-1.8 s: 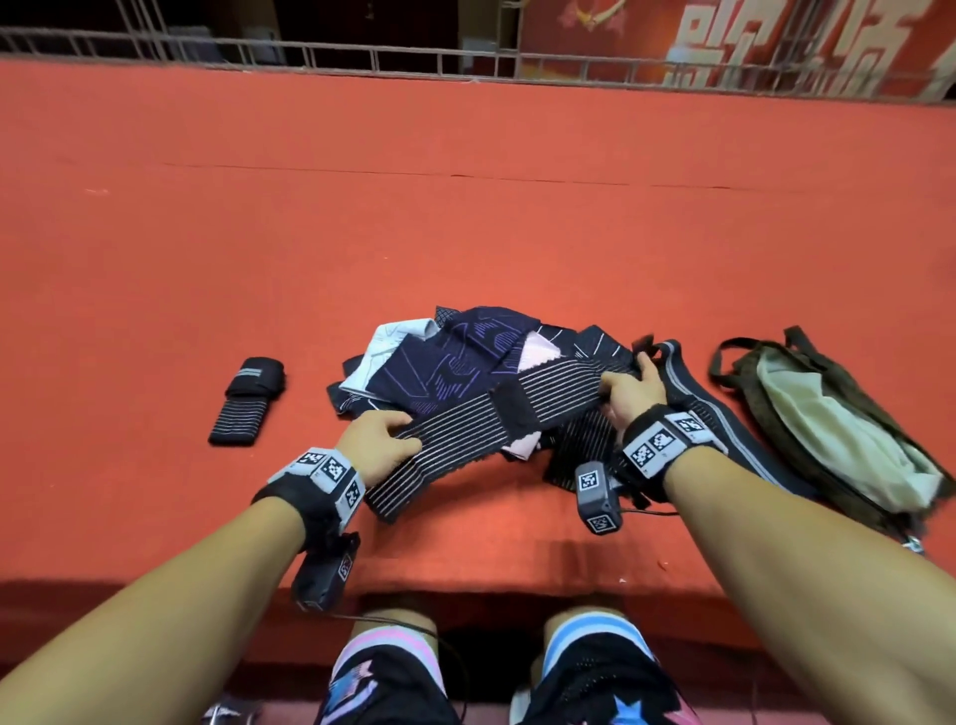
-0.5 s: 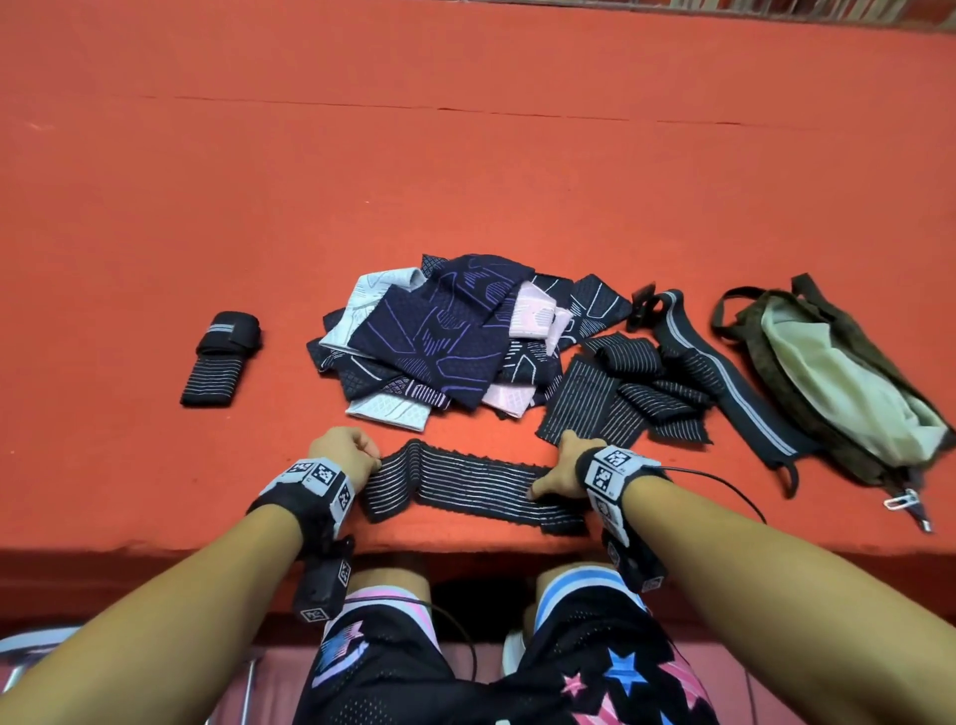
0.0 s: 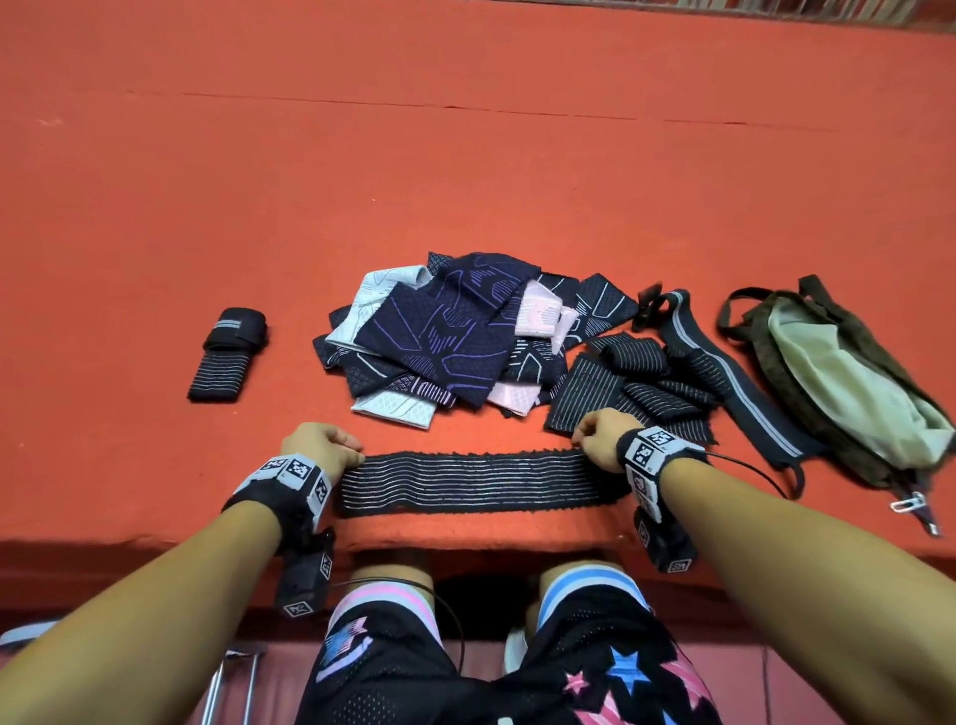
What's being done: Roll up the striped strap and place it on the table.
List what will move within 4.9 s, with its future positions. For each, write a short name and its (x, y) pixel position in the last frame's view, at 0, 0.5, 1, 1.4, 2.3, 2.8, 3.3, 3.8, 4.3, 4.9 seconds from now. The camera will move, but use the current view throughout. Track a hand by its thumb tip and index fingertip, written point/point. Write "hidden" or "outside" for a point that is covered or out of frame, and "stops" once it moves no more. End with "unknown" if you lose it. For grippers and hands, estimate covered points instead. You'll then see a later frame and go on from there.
black striped strap: (478, 481) (479, 481) (465, 479) (427, 480) (415, 480) (424, 484) (451, 485) (459, 484) (399, 484) (435, 480)
left hand: (363, 465)/(358, 453) (366, 465)/(353, 461) (354, 458)/(338, 458) (356, 449)/(347, 454) (394, 465)/(384, 459) (398, 460)/(391, 459) (436, 460)/(441, 457) (438, 467)/(429, 469) (383, 461)/(377, 457) (410, 474)/(410, 460)
right hand: (588, 445)/(576, 449) (575, 439)/(589, 410) (575, 445)/(579, 425) (395, 459)/(394, 455) (411, 467)/(413, 450) (426, 472)/(421, 470) (450, 457)/(446, 463) (464, 474)/(469, 460) (400, 463)/(398, 466) (440, 473)/(448, 453)

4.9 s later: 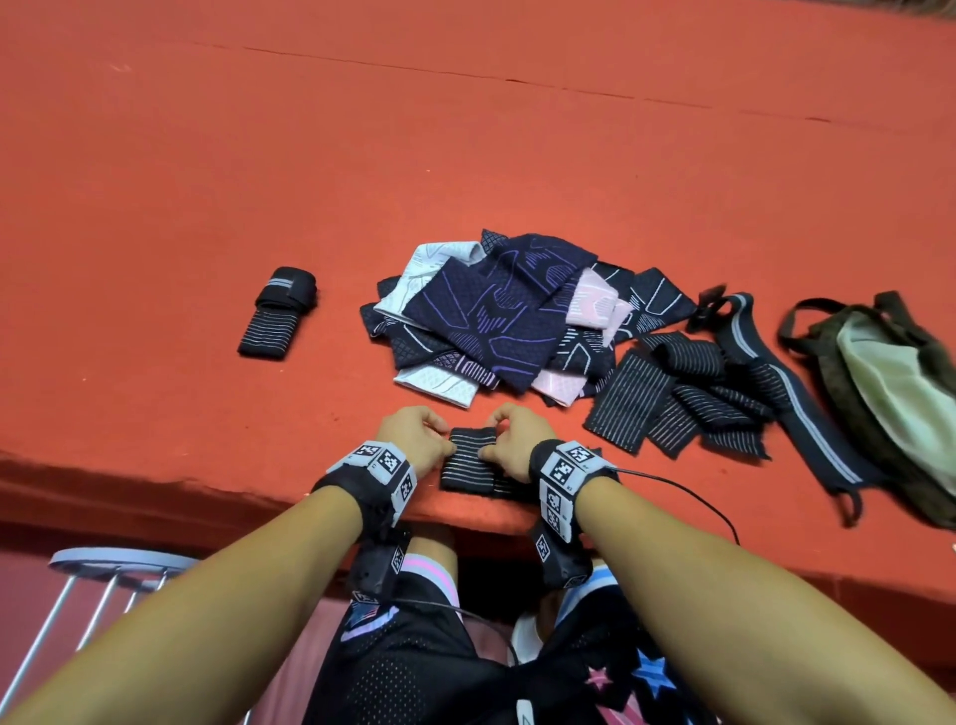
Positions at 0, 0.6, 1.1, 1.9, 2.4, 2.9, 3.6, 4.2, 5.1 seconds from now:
black striped strap: (472, 460) (468, 459) (516, 474) (504, 465) (531, 466) (532, 466) (504, 421) (356, 358) (268, 329)
left hand: (448, 451)/(450, 437) (454, 435)/(450, 435) (505, 438)/(508, 445) (491, 431)/(486, 432) (529, 446)/(529, 447) (529, 460)/(529, 453) (496, 413)/(489, 405) (348, 354)/(328, 335) (252, 336)/(251, 326)
right hand: (477, 455)/(487, 435) (486, 443)/(484, 452) (513, 431)/(519, 452) (511, 453)/(513, 453) (557, 439)/(555, 450) (550, 449)/(552, 458) (504, 409)/(524, 396) (372, 363)/(382, 354) (276, 340)/(280, 326)

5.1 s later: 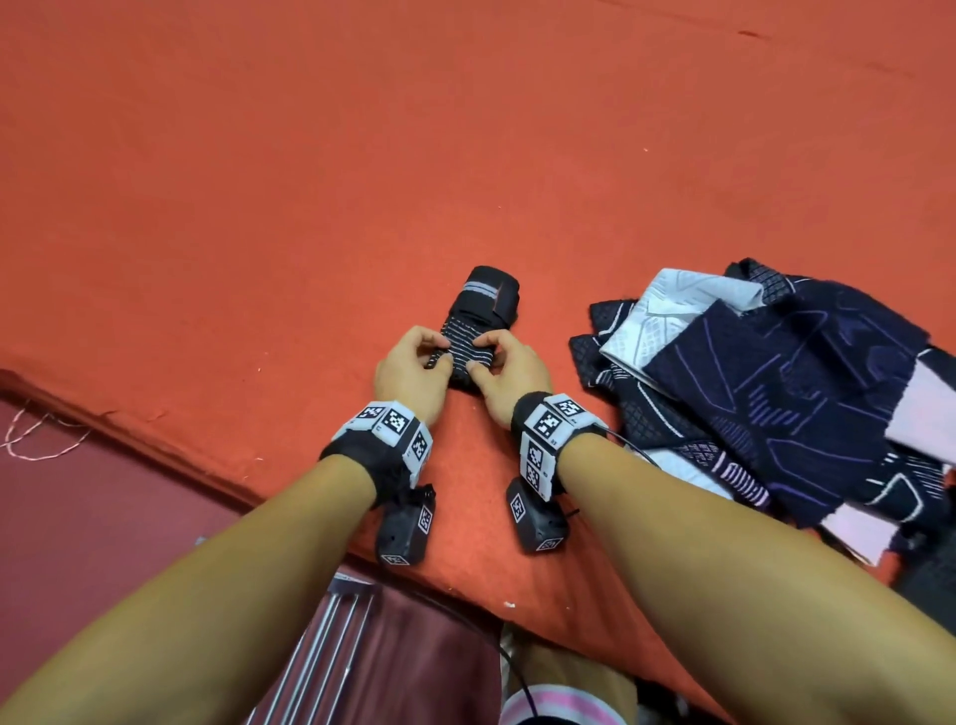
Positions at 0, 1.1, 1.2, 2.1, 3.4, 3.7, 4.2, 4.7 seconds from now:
black striped strap: outside outside outside outside (754, 559) (728, 557) (836, 540) (791, 599)
left hand: (444, 355)/(448, 344) (878, 464)/(909, 466) (933, 504)/outside outside (695, 488)/(695, 461) (645, 481)/(663, 490) (673, 516)/(721, 501) (655, 538)/(669, 526)
right hand: (468, 363)/(473, 344) (892, 456)/(911, 460) (938, 486)/(951, 487) outside (836, 580)/(848, 543) (833, 586)/(848, 559) outside outside

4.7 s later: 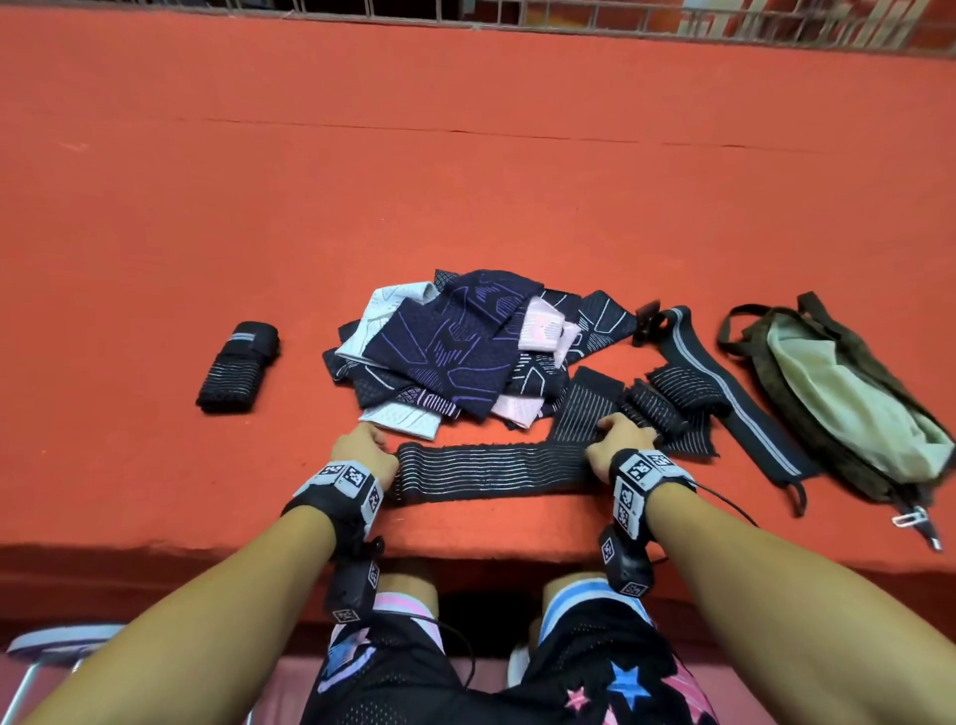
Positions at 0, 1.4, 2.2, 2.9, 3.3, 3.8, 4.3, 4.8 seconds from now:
black striped strap: (493, 469) (422, 483) (447, 488) (473, 481) (482, 486) (420, 475) (431, 469) (446, 473)
left hand: (381, 458)/(389, 447) (392, 461)/(394, 455) (419, 463)/(415, 463) (446, 469)/(448, 458) (461, 472)/(457, 471) (407, 454)/(405, 451) (410, 453)/(420, 445) (423, 462)/(416, 465)
right hand: (596, 450)/(597, 433) (415, 468)/(421, 466) (437, 468)/(442, 473) (478, 459)/(466, 463) (485, 467)/(483, 455) (419, 448)/(418, 462) (435, 449)/(449, 458) (449, 463)/(465, 445)

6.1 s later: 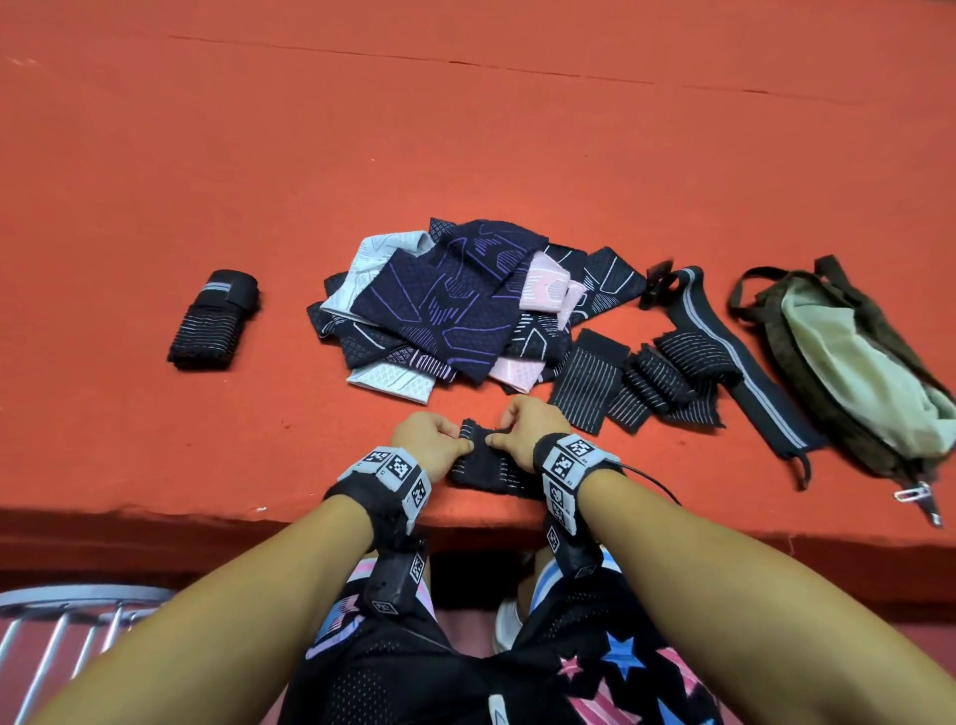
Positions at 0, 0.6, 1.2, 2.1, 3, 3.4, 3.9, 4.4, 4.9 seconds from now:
black striped strap: (485, 463) (493, 461) (477, 459) (383, 382) (216, 337) (207, 335) (197, 335) stops
left hand: (469, 443)/(461, 439) (467, 446)/(457, 446) (465, 447)/(454, 445) (368, 387)/(354, 374) (179, 333)/(174, 334) (172, 328)/(170, 333) (277, 269)/(273, 256) (520, 316)/(527, 308) (573, 387)/(559, 376)
right hand: (487, 439)/(503, 431) (501, 442)/(547, 448) (479, 426)/(493, 444) (371, 372)/(404, 373) (214, 338)/(227, 330) (200, 335)/(213, 328) (331, 298)/(340, 300) (547, 322)/(545, 322) (600, 375)/(606, 357)

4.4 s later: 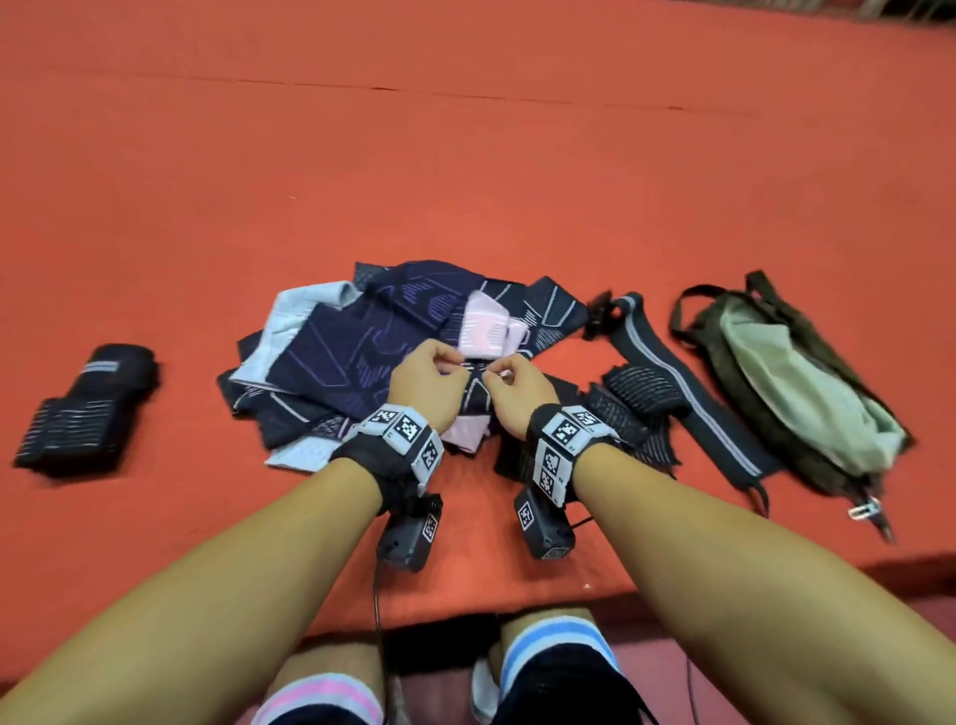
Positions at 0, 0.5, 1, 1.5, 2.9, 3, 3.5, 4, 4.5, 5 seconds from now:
black striped strap: (515, 453) (545, 429) (555, 418) (457, 420) (428, 523) (426, 506) (430, 513) (494, 398) (432, 523) (375, 539)
left hand: (458, 373)/(464, 363) (523, 439)/(508, 427) (534, 381)/(526, 376) (400, 410)/(394, 427) (280, 495)/(278, 472) (275, 494)/(270, 483) (411, 385)/(416, 369) (398, 478)/(394, 463) (300, 504)/(298, 501) (286, 493)/(278, 510)
right hand: (488, 373)/(486, 373) (550, 421)/(555, 400) (566, 371)/(546, 398) (512, 351)/(537, 332) (561, 453)/(556, 436) (573, 462)/(574, 455) (397, 446)/(403, 427) (574, 279)/(569, 298) (591, 476)/(594, 474) (337, 504)/(339, 510)

